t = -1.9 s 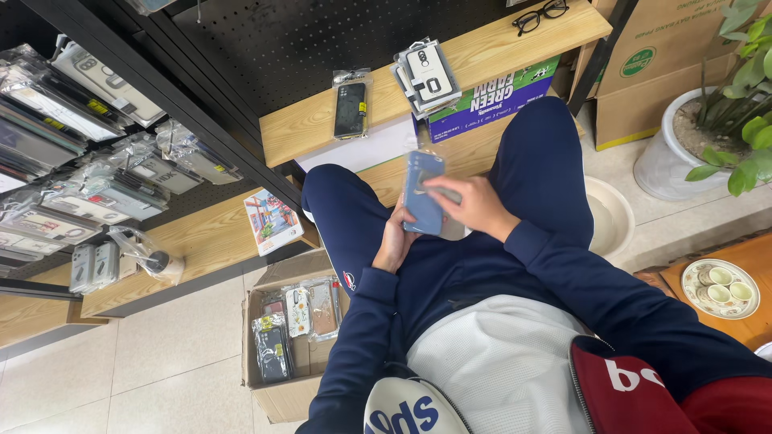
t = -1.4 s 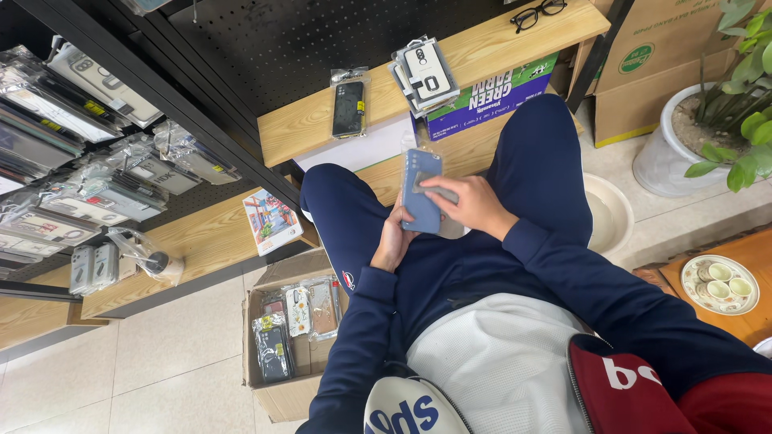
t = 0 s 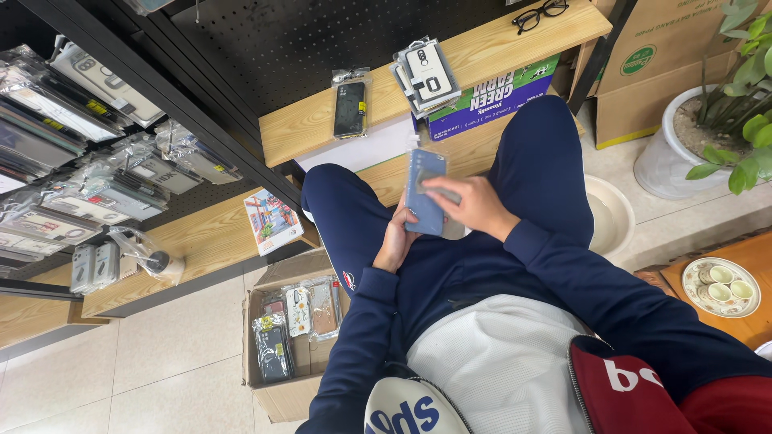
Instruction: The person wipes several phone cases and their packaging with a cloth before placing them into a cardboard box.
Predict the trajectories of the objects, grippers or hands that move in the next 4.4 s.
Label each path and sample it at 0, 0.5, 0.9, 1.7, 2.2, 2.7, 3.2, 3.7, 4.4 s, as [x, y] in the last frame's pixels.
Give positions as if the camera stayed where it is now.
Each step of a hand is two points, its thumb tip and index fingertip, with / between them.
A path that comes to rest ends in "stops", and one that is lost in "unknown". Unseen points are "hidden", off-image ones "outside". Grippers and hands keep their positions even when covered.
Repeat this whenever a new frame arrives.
blue phone case in plastic sleeve: [425, 192] [427, 191] [430, 194] [431, 197] [410, 183] [404, 180] [405, 181] [440, 195] [421, 187]
gray cleaning cloth: [446, 199] [445, 197] [455, 182] [452, 181] [431, 208] [437, 202] [441, 193] [462, 167] [452, 183]
left hand: [423, 220]/[417, 175] [426, 219]/[420, 177] [432, 222]/[427, 175] [415, 184]/[435, 176] [382, 186]/[397, 176] [394, 186]/[389, 175] [391, 186]/[390, 176] [439, 201]/[436, 182] [408, 188]/[406, 176]
right hand: [432, 193]/[423, 188] [434, 190]/[425, 185] [441, 176]/[431, 169] [442, 177]/[430, 170] [420, 206]/[406, 205] [426, 198]/[413, 192] [425, 187]/[417, 180] [450, 158]/[446, 151] [438, 177]/[432, 169]

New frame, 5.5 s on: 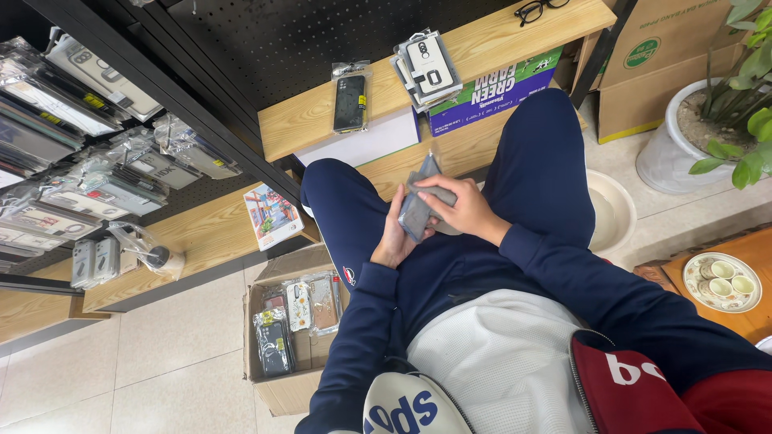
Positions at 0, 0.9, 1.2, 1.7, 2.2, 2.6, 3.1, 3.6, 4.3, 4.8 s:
blue phone case in plastic sleeve: [419, 199] [427, 202] [415, 194] [424, 199] [422, 196] [428, 203] [402, 188] [419, 192] [395, 177] [395, 171]
gray cleaning cloth: [439, 195] [453, 176] [429, 211] [446, 189] [442, 192] [452, 179] [437, 202] [447, 187] [430, 213] [447, 215]
left hand: [402, 187]/[434, 193] [417, 187]/[440, 200] [398, 190]/[420, 196] [413, 184]/[432, 192] [406, 185]/[425, 188] [420, 186]/[439, 192] [384, 180]/[402, 178] [400, 188]/[416, 187] [410, 182]/[387, 164] [395, 181]/[375, 171]
right hand: [423, 193]/[416, 186] [435, 174]/[430, 165] [417, 211]/[406, 209] [429, 184]/[421, 177] [430, 190]/[419, 183] [439, 174]/[432, 165] [422, 198]/[412, 193] [431, 184]/[423, 176] [416, 217]/[419, 212] [423, 192]/[427, 200]

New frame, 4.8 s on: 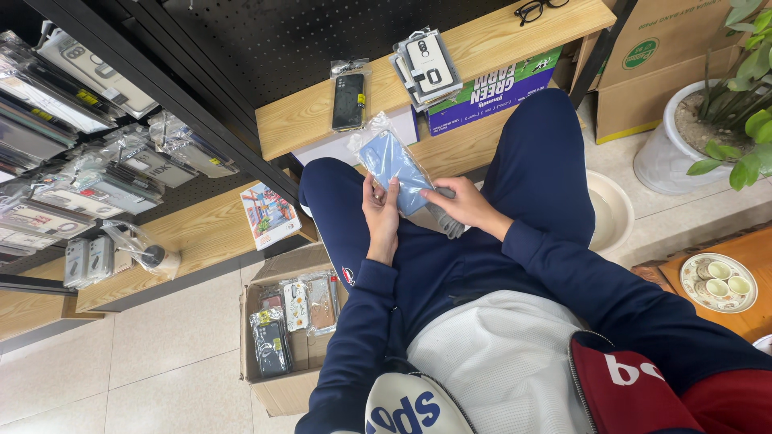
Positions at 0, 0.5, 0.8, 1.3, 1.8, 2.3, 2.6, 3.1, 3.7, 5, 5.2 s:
blue phone case in plastic sleeve: [394, 170] [433, 75] [427, 64] [424, 63] [431, 61] stops
black phone case in plastic sleeve: [347, 99] [347, 99] [347, 99] [343, 95] [357, 88] [358, 84] [360, 90] [362, 93] [368, 68] [432, 197] [418, 191]
gray cleaning cloth: [446, 215] [460, 118] [458, 107] [473, 112] [481, 139] [480, 141] [480, 141] [478, 142] [476, 144] [450, 161] [428, 182]
left hand: [395, 181]/[374, 171] [396, 185]/[398, 176] [400, 182]/[406, 174] [361, 127]/[353, 125] [361, 115]/[345, 115] [357, 116]/[341, 112] [352, 116]/[342, 117] [360, 119]/[351, 122] [360, 94]/[353, 98] [425, 214]/[431, 189] [412, 209]/[417, 186]
right hand: [422, 192]/[427, 200] [449, 78]/[449, 95] [442, 72]/[461, 79] [452, 82]/[477, 90] [466, 110]/[476, 116] [467, 114]/[473, 117] [466, 114]/[471, 118] [466, 117]/[468, 120] [462, 118]/[465, 119] [444, 166]/[435, 162] [426, 192]/[415, 190]

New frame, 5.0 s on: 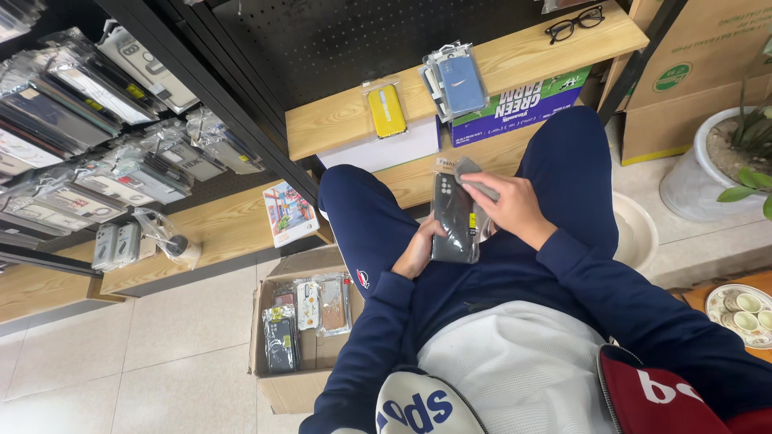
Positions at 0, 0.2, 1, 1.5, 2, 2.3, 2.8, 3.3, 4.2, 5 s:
black phone case in plastic sleeve: [455, 217] [440, 209] [446, 209] [449, 214] [451, 216] [451, 217] [448, 215] [449, 213] [440, 208] [443, 209]
gray cleaning cloth: [476, 183] [452, 202] [456, 194] [447, 204] [451, 203] [455, 202] [454, 198] [461, 194] [451, 199] [467, 188]
left hand: [445, 233]/[453, 208] [432, 226]/[439, 203] [440, 228]/[448, 202] [437, 228]/[448, 211] [436, 230]/[445, 208] [439, 228]/[448, 204] [436, 229]/[446, 204] [438, 230]/[447, 202] [431, 224]/[437, 198] [436, 229]/[444, 195]
right hand: [469, 187]/[461, 182] [450, 212]/[439, 210] [452, 206]/[440, 200] [445, 215]/[432, 211] [447, 212]/[435, 207] [448, 210]/[434, 203] [448, 206]/[434, 199] [452, 199]/[440, 192] [445, 209]/[433, 203] [458, 192]/[448, 185]

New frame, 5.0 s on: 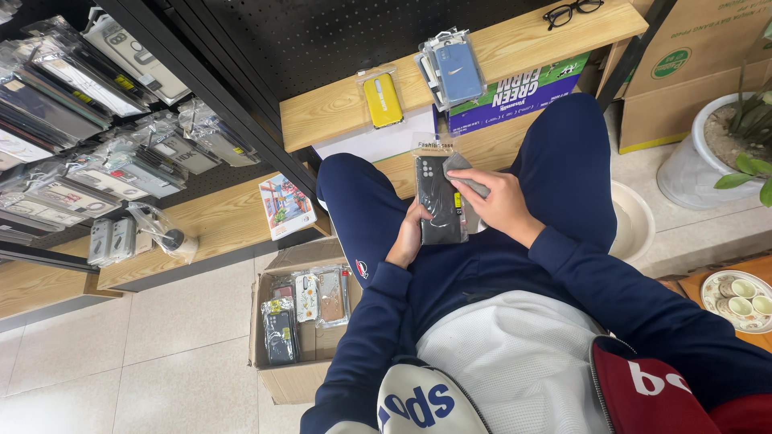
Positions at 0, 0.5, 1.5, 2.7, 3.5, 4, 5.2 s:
black phone case in plastic sleeve: [442, 199] [444, 201] [452, 209] [453, 209] [448, 204] [425, 192] [448, 206]
gray cleaning cloth: [466, 177] [470, 174] [469, 174] [458, 198] [451, 196] [433, 216] [468, 174]
left hand: [434, 219]/[442, 185] [433, 218]/[441, 191] [444, 222]/[454, 199] [440, 221]/[451, 200] [436, 218]/[444, 194] [401, 182]/[429, 181] [440, 192]/[449, 185]
right hand: [457, 181]/[446, 174] [460, 177]/[449, 171] [458, 177]/[448, 171] [444, 198]/[434, 193] [443, 200]/[432, 196] [432, 225]/[422, 226] [457, 178]/[446, 169]

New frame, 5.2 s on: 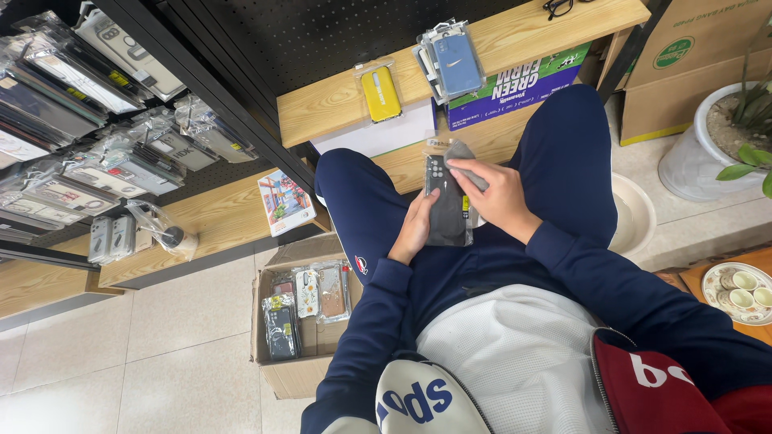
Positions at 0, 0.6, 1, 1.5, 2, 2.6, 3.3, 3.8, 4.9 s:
black phone case in plastic sleeve: [448, 200] [443, 197] [416, 186] [420, 188] [438, 193] [444, 199] [434, 191] [441, 197] [442, 193]
gray cleaning cloth: [467, 168] [469, 166] [452, 189] [455, 187] [467, 168] [464, 173] [433, 205] [459, 185] [468, 168]
left hand: [439, 187]/[449, 179] [432, 185]/[437, 175] [400, 179]/[413, 183] [405, 178]/[421, 179] [420, 180]/[433, 183] [431, 185]/[461, 190] [407, 189]/[438, 189] [430, 191]/[451, 196] [437, 181]/[445, 181]
right hand: [456, 172]/[445, 163] [459, 169]/[449, 162] [442, 190]/[434, 184] [443, 187]/[435, 181] [458, 171]/[447, 163] [454, 178]/[442, 170] [429, 218]/[419, 216] [444, 183]/[431, 176] [457, 174]/[448, 168]

